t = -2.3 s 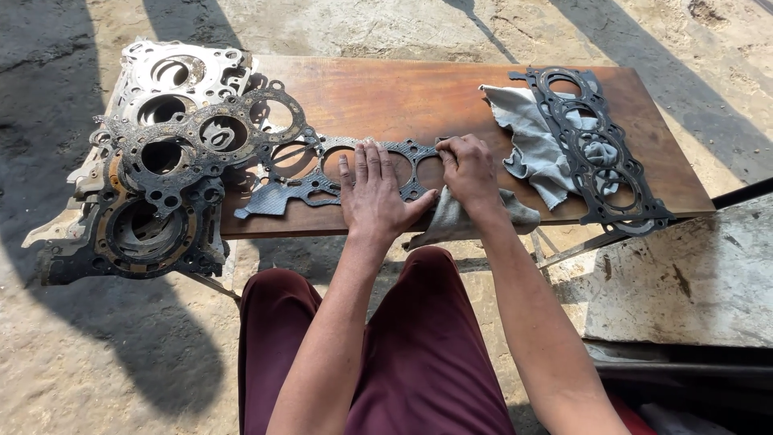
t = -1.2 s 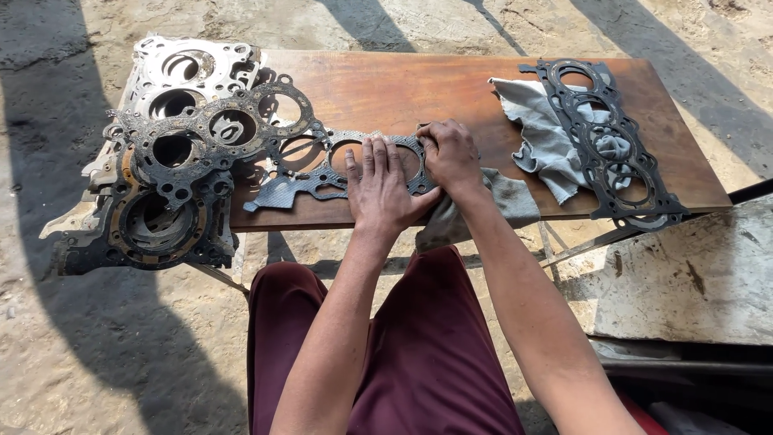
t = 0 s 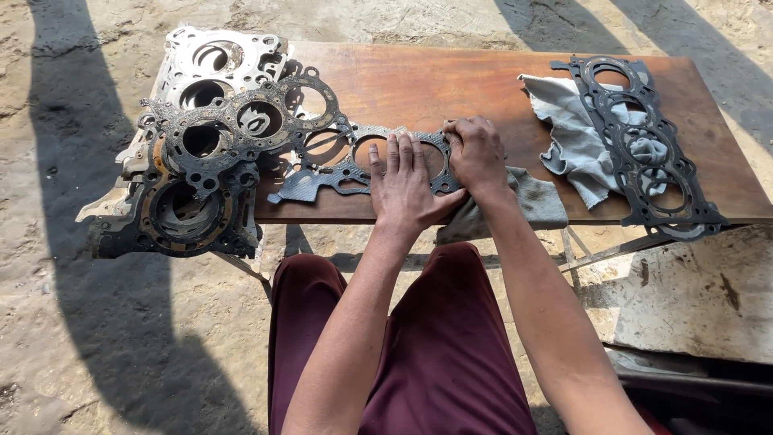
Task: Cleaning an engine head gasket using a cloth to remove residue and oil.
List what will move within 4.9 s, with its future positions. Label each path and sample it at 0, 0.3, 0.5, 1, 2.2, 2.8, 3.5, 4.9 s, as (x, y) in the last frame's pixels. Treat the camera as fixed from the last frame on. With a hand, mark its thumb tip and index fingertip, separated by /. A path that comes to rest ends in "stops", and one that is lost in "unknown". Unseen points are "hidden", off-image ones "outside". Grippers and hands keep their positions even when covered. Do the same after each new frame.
oil-stained grey cloth: (512, 203) (515, 198) (520, 203) (518, 199) (510, 184) (502, 177) (501, 178) (503, 183)
left hand: (470, 195)/(415, 141) (471, 194)/(415, 140) (472, 195)/(414, 140) (471, 198)/(416, 141) (470, 201)/(410, 145) (457, 184)/(409, 142) (450, 176)/(408, 161) (425, 177)/(410, 165)
right hand: (448, 131)/(444, 130) (443, 128)/(439, 127) (456, 136)/(451, 135) (438, 137)/(431, 136) (415, 132)/(408, 129) stops

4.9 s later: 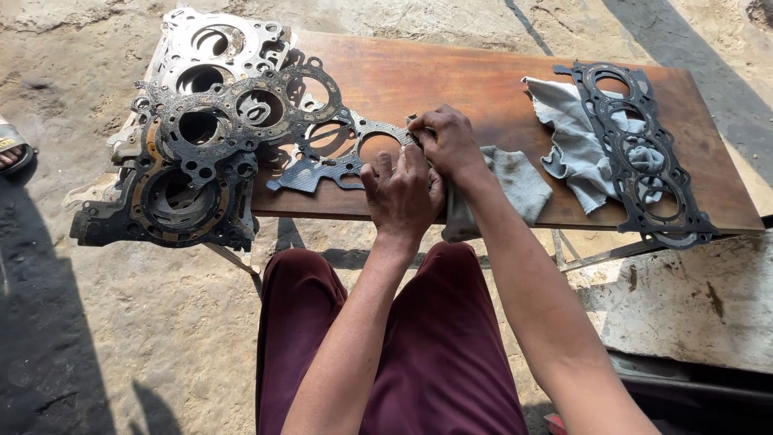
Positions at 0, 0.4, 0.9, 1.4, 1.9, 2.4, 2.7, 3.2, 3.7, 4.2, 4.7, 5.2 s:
left hand: (429, 175)/(415, 162) (417, 171)/(413, 163) (410, 171)/(401, 145) (408, 173)/(402, 137) (407, 171)/(400, 142) (406, 170)/(401, 144) (405, 171)/(403, 147) (409, 170)/(404, 147) (410, 171)/(399, 143) (402, 188)/(369, 161) (403, 186)/(391, 175) (407, 180)/(395, 168)
right hand: (415, 129)/(409, 125) (414, 131)/(408, 129) (408, 131)/(402, 127) (408, 136)/(400, 129) (409, 148)/(402, 143) (407, 135)/(398, 131) (410, 145)/(402, 139) (413, 146)/(405, 141) (414, 142)/(408, 139) stops

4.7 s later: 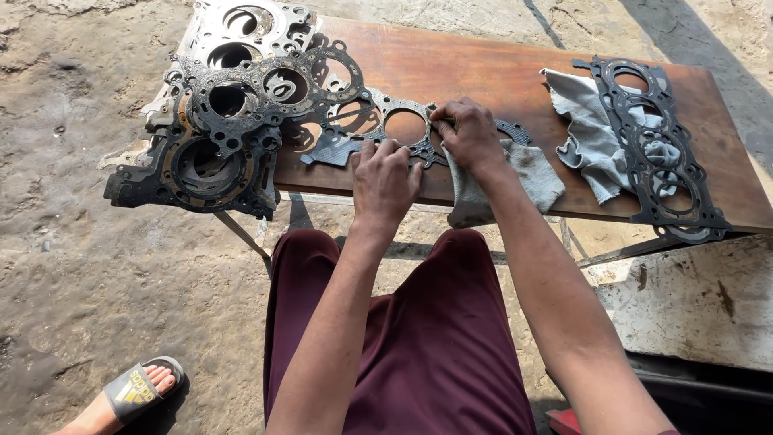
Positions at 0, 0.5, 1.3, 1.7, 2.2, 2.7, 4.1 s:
silver-grey four-hole head gasket: (425, 138) (425, 133) (426, 131) (426, 129) (432, 128) (441, 124) (434, 112)
oil-stained grey cloth: (517, 181) (516, 178) (514, 178) (517, 181) (514, 180) (526, 192) (501, 180)
left hand: (420, 169)/(409, 157) (425, 163)/(414, 151) (427, 160)/(415, 151) (429, 157)/(416, 151) (438, 152)/(425, 151) (449, 151)/(436, 151) (415, 161)/(411, 161)
right hand: (434, 121)/(431, 118) (433, 123)/(427, 120) (434, 116)/(428, 115) (434, 130)/(428, 127) (439, 111)/(431, 110) (451, 129)/(444, 127) (412, 123)/(405, 120)

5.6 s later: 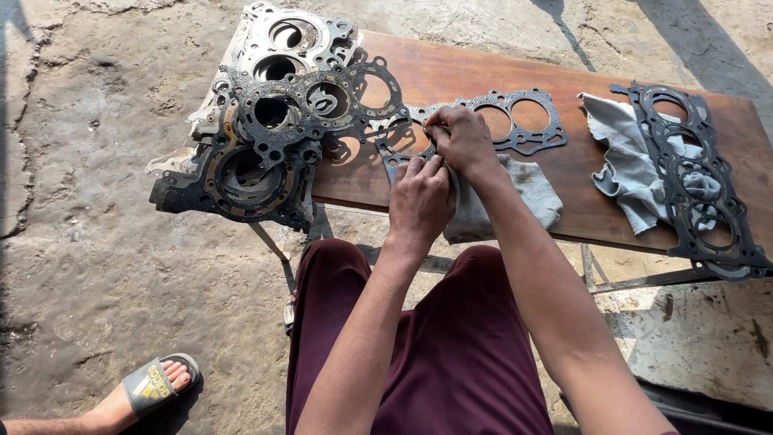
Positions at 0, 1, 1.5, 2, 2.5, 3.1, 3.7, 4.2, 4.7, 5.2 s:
silver-grey four-hole head gasket: (469, 135) (471, 133) (470, 131) (471, 130) (471, 130) (472, 130) (475, 134) (477, 129) (500, 102) (491, 116)
oil-stained grey cloth: (517, 197) (518, 195) (516, 193) (518, 193) (515, 195) (515, 197) (506, 206) (508, 209) (520, 231) (538, 244)
left hand: (447, 178)/(445, 175) (447, 180)/(445, 175) (446, 181)/(445, 177) (445, 181)/(443, 179) (446, 179)/(444, 174) (447, 178)/(445, 173) (451, 175)/(446, 168) (454, 169)/(444, 132) (480, 135)/(479, 121) (452, 77)/(457, 86)
right hand: (429, 128)/(426, 124) (434, 132)/(433, 130) (421, 125)/(425, 126) (432, 137)/(431, 136) (428, 122)/(426, 122) (429, 124)/(427, 124) (452, 143)/(446, 140) (535, 155)/(533, 142) (550, 206)/(549, 192) (569, 217)/(569, 200)

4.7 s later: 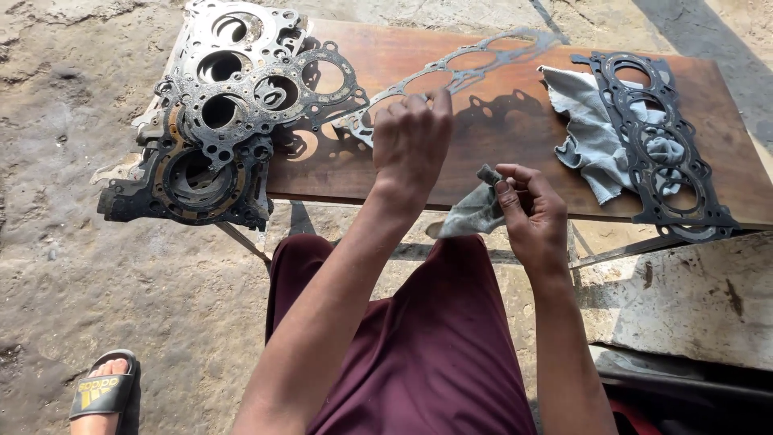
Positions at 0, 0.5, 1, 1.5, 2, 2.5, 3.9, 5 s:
silver-grey four-hole head gasket: (447, 80) (437, 95) (446, 117) (448, 118) (444, 117) (449, 119) stops
oil-stained grey cloth: (475, 210) (491, 221) (557, 191) (558, 101) (495, 145) (522, 149) (552, 137) (564, 140)
left hand: (432, 116)/(428, 101) (392, 57)/(400, 67) (398, 116)/(387, 123) (415, 133)/(395, 118) (430, 198)/(362, 134) (426, 195)/(364, 124) (429, 203)/(369, 139) (429, 202)/(369, 139)
right hand: (501, 182)/(500, 168) (518, 191)/(517, 174) (640, 112)/(641, 96) (664, 3)/(657, 28) (466, 148)/(476, 123) (537, 109)/(564, 107) (495, 146)/(484, 129) (506, 146)/(492, 123)

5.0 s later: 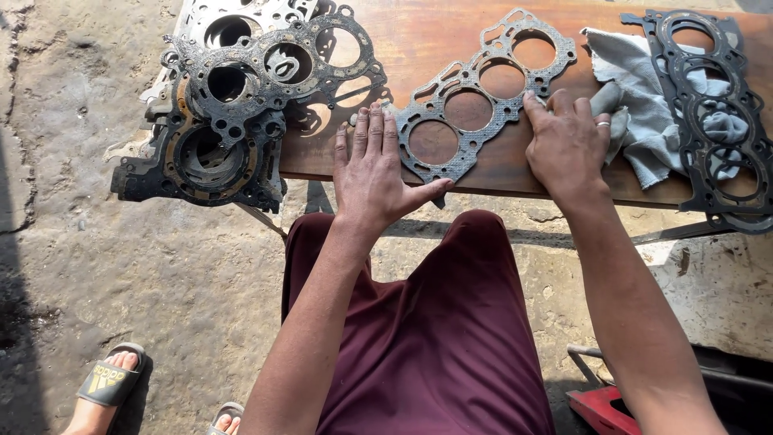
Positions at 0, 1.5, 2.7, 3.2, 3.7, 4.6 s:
oil-stained grey cloth: (608, 117) (593, 130) (604, 132) (605, 130) (601, 119) (610, 126)
left hand: (451, 187)/(388, 116) (448, 187)/(386, 116) (484, 221)/(458, 163) unknown
right hand: (539, 123)/(525, 97) (519, 135)/(504, 107) (535, 128)/(521, 96) (532, 124)/(521, 95) (528, 123)/(515, 95) (535, 113)/(522, 83)

